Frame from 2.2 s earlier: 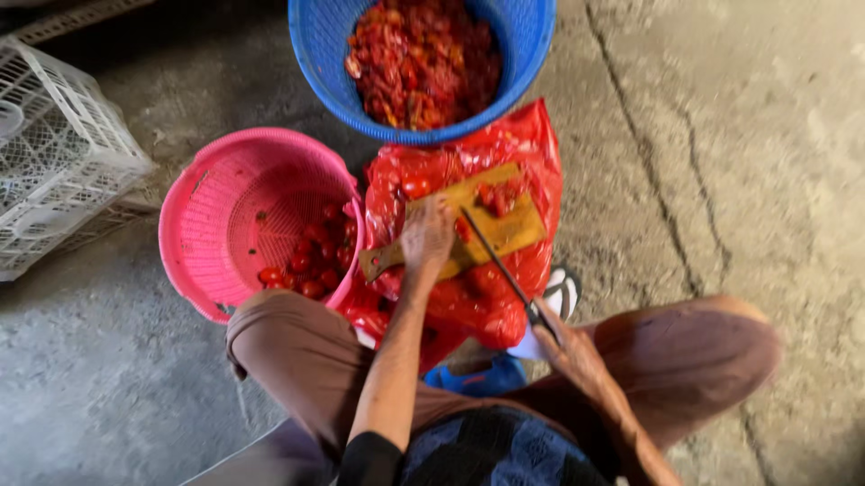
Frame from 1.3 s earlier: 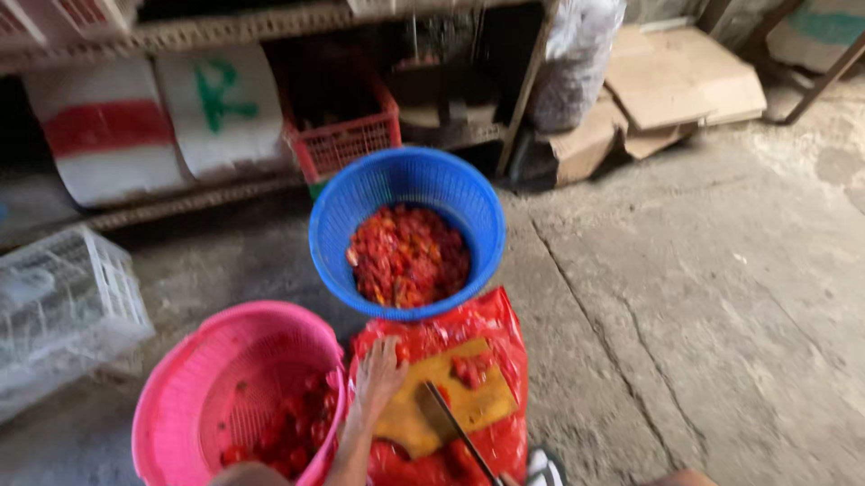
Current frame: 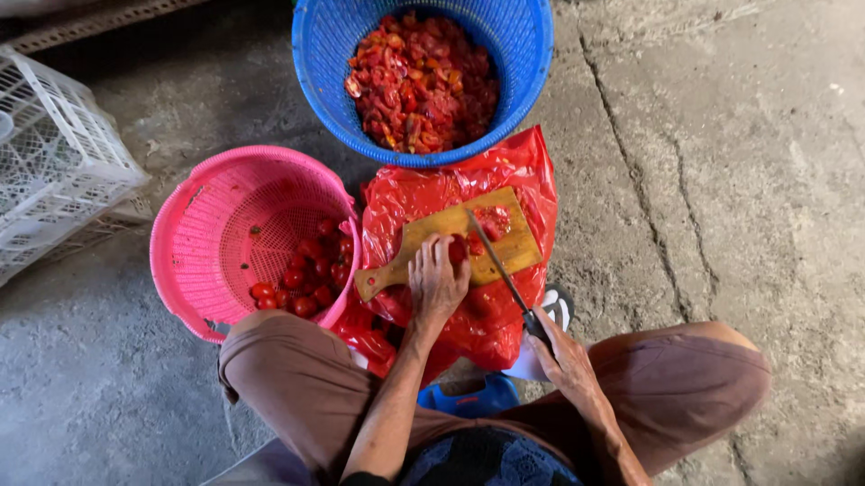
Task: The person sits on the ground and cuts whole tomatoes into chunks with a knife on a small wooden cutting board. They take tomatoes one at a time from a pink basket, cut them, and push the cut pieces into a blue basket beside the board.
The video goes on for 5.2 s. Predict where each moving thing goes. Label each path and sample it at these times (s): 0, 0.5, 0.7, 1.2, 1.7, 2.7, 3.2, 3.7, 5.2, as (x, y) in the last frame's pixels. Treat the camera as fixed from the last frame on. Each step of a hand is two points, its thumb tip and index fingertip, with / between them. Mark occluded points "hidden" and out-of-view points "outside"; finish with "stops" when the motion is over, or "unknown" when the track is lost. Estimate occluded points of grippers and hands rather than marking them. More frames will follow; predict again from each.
long knife with black handle: (507, 277) (482, 292) (477, 289) (480, 283) (476, 277) (465, 306) (452, 309) (467, 318) (469, 312)
red tomato: (454, 250) (436, 253) (435, 252) (439, 247) (438, 248) (413, 263) (408, 269) (413, 271) (421, 267)
left hand: (464, 262)/(447, 237) (439, 266)/(432, 241) (440, 263)/(430, 242) (436, 261)/(432, 234) (442, 258)/(439, 235) (415, 270)/(412, 250) (407, 281)/(403, 252) (418, 275)/(414, 259) (423, 279)/(418, 253)
right hand: (533, 342)/(540, 307) (508, 347)/(514, 316) (504, 346)/(510, 316) (514, 350)/(518, 312) (501, 329)/(503, 294) (494, 367)/(494, 329) (481, 370)/(482, 332) (499, 378)/(500, 340) (499, 370)/(499, 332)

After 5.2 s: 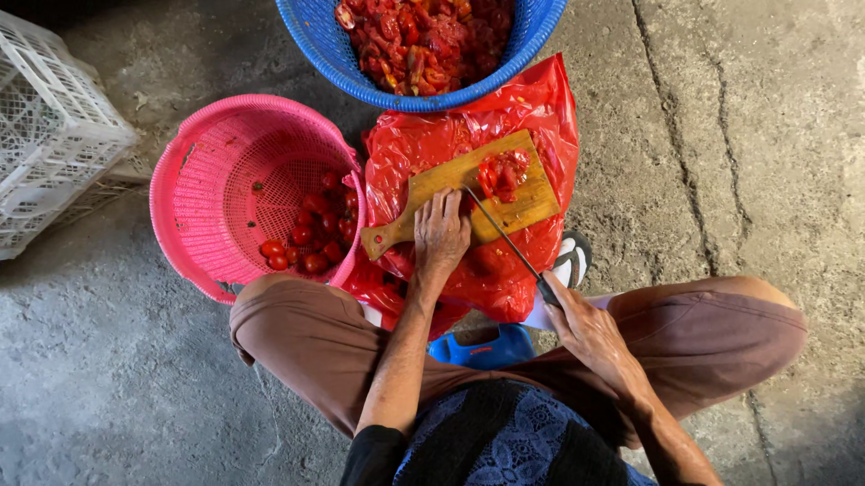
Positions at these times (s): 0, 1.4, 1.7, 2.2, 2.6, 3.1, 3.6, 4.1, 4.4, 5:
long knife with black handle: (515, 250) (479, 219) (505, 209) (502, 236) (490, 194) (503, 208) (507, 231) (502, 230) (494, 224) (486, 214)
left hand: (462, 217)/(457, 189) (463, 220)/(457, 201) (460, 212)/(465, 185) (463, 219)/(461, 199) (468, 206)/(451, 182) (316, 194)/(318, 191) (362, 186)/(342, 172) (379, 195)/(356, 186) (370, 194)/(356, 186) (355, 200)/(369, 202)
right hand: (547, 308)/(547, 270) (514, 277)/(515, 240) (541, 280)/(547, 243) (534, 300)/(536, 264) (522, 264)/(529, 226) (539, 268)/(542, 234) (544, 287)/(545, 256) (536, 289)/(539, 257) (526, 281)/(530, 248) (515, 273)/(520, 239)

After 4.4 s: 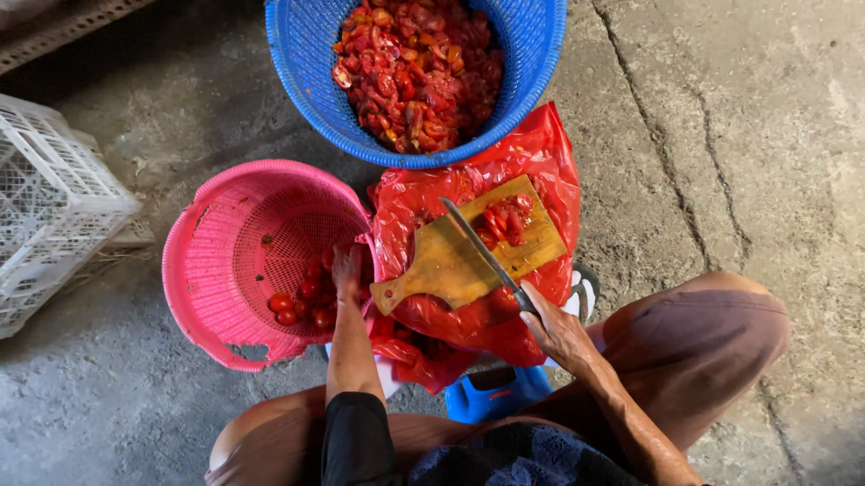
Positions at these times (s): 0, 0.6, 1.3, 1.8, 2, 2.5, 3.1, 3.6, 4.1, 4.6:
long knife with black handle: (489, 258) (480, 248) (481, 248) (478, 244) (477, 242) (486, 237) (495, 247) (495, 244) (489, 253) (489, 258)
small red tomato: hidden hidden hidden (300, 245) (323, 234) (384, 207) (440, 231) (441, 243) (441, 243) (445, 232)
large orange-red tomato: hidden hidden hidden (292, 230) (367, 185) (446, 178) stops
left hand: (360, 231)/(344, 224) (344, 239)/(358, 239) (344, 225)/(357, 231) (274, 219)/(296, 215) (366, 184)/(360, 181) (378, 198)/(385, 181) (435, 222)/(430, 202) (414, 276)/(422, 273) (433, 275)/(423, 274) (453, 236)/(438, 217)
right hand: (526, 316)/(528, 281) (514, 309)/(516, 273) (512, 304)/(514, 269) (511, 302)/(515, 267) (508, 301)/(512, 268) (513, 303)/(518, 269) (529, 312)/(533, 277) (528, 310)/(532, 276) (528, 316)/(530, 280) (531, 316)/(531, 282)

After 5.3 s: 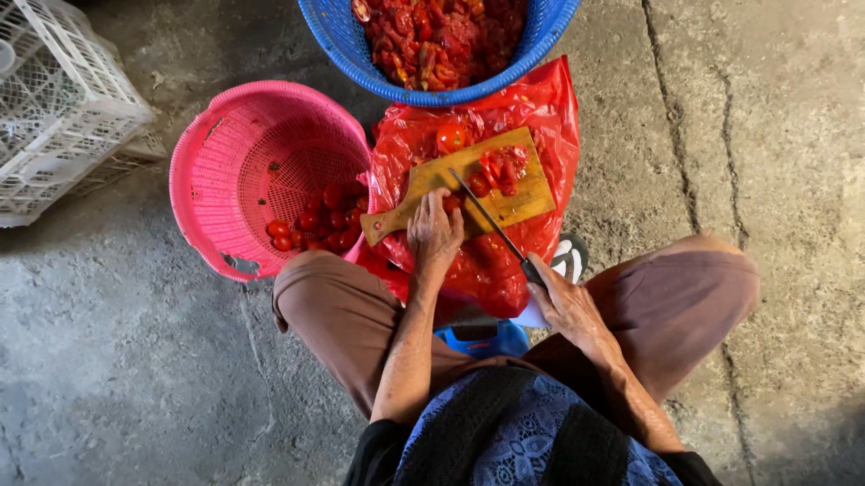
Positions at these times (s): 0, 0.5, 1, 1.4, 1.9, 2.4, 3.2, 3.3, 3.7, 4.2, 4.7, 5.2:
long knife with black handle: (496, 227) (490, 243) (479, 224) (495, 206) (500, 211) (496, 210) (496, 222) (494, 225) (507, 255) (505, 254) (504, 254) (495, 246)
small red tomato: (450, 203) (442, 197) (425, 196) (430, 200) (437, 205) (437, 205) (439, 207) (442, 206) (460, 205) (458, 206) stops
left hand: (456, 209)/(444, 191) (439, 208)/(435, 181) (426, 201)/(423, 184) (462, 196)/(455, 175) (416, 207)/(411, 207) (408, 287)/(406, 283) (432, 218)/(425, 201) (439, 213)/(432, 194) (453, 220)/(451, 191) (457, 216)/(451, 195) (448, 223)/(445, 195) (453, 228)/(447, 206)
right hand: (532, 290)/(535, 253) (528, 308)/(528, 271) (516, 284)/(516, 248) (529, 278)/(535, 242) (529, 278)/(537, 244) (528, 279)/(535, 245) (528, 284)/(533, 251) (529, 289)/(533, 254) (542, 318)/(543, 281) (543, 316)/(542, 279) (543, 321)/(545, 283) (538, 314)/(538, 277)

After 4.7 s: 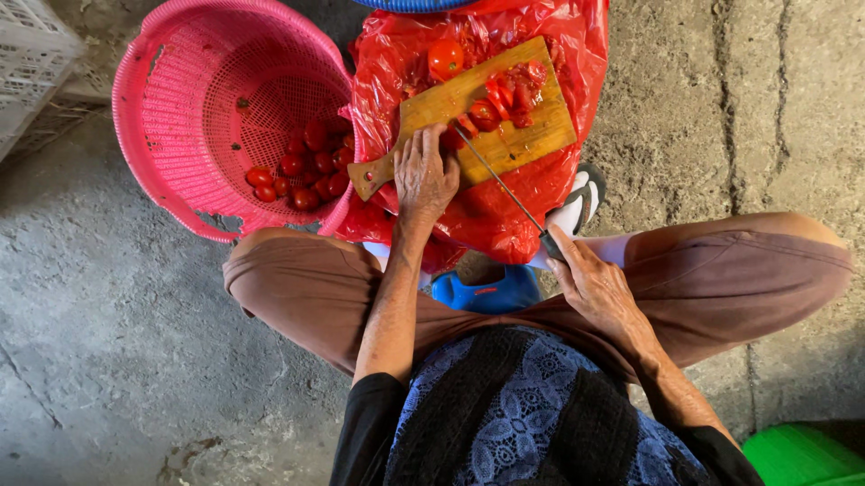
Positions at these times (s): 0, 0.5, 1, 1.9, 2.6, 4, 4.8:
small red tomato: (451, 139) (452, 145) (449, 147) (468, 114) (468, 114) hidden hidden
small red tomato: (484, 115) (484, 115) (484, 115) (459, 134) (459, 141) (478, 113) hidden
large orange-red tomato: (445, 58) (445, 58) (445, 58) (445, 58) (445, 58) (458, 45) (452, 139)
left hand: (444, 157)/(439, 123) (450, 162)/(441, 137) (454, 156)/(445, 134) (457, 147)/(447, 115) (459, 151)/(449, 127) (458, 64)/(452, 19) (458, 154)/(445, 119)
right hand: (552, 264)/(554, 223) (547, 256)/(547, 215) (548, 252)/(545, 212) (560, 259)/(563, 218) (555, 254)/(555, 212) (552, 243)/(550, 203) (556, 250)/(560, 208)

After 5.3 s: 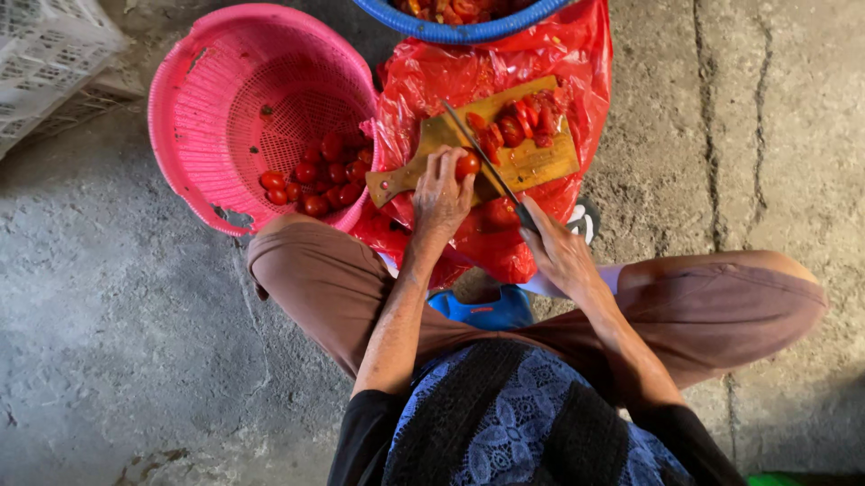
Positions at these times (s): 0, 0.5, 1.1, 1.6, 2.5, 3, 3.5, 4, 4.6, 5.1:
long knife with black handle: (489, 166) (477, 160) (517, 199) (507, 206) (499, 203) (508, 185) (506, 205) (510, 211) (493, 196) (460, 155)
large orange-red tomato: (465, 165) (466, 166) (465, 166) (461, 171) (446, 154) (467, 160) (465, 168) (464, 170) stops
left hand: (472, 177)/(463, 151) (467, 182)/(459, 152) (468, 174)/(458, 150) (463, 184)/(451, 154) (450, 153)/(431, 137) (458, 179)/(461, 147) (464, 184)/(454, 151) (461, 187)/(450, 155) (461, 186)/(448, 164) (464, 184)/(455, 161)
right hand: (523, 233)/(529, 195) (513, 230)/(517, 190) (554, 269)/(556, 231) (551, 283)/(554, 242) (541, 264)/(542, 228) (543, 255)/(548, 215) (546, 272)/(547, 233) (557, 283)/(557, 244) (540, 268)/(540, 228) (503, 223)/(503, 184)

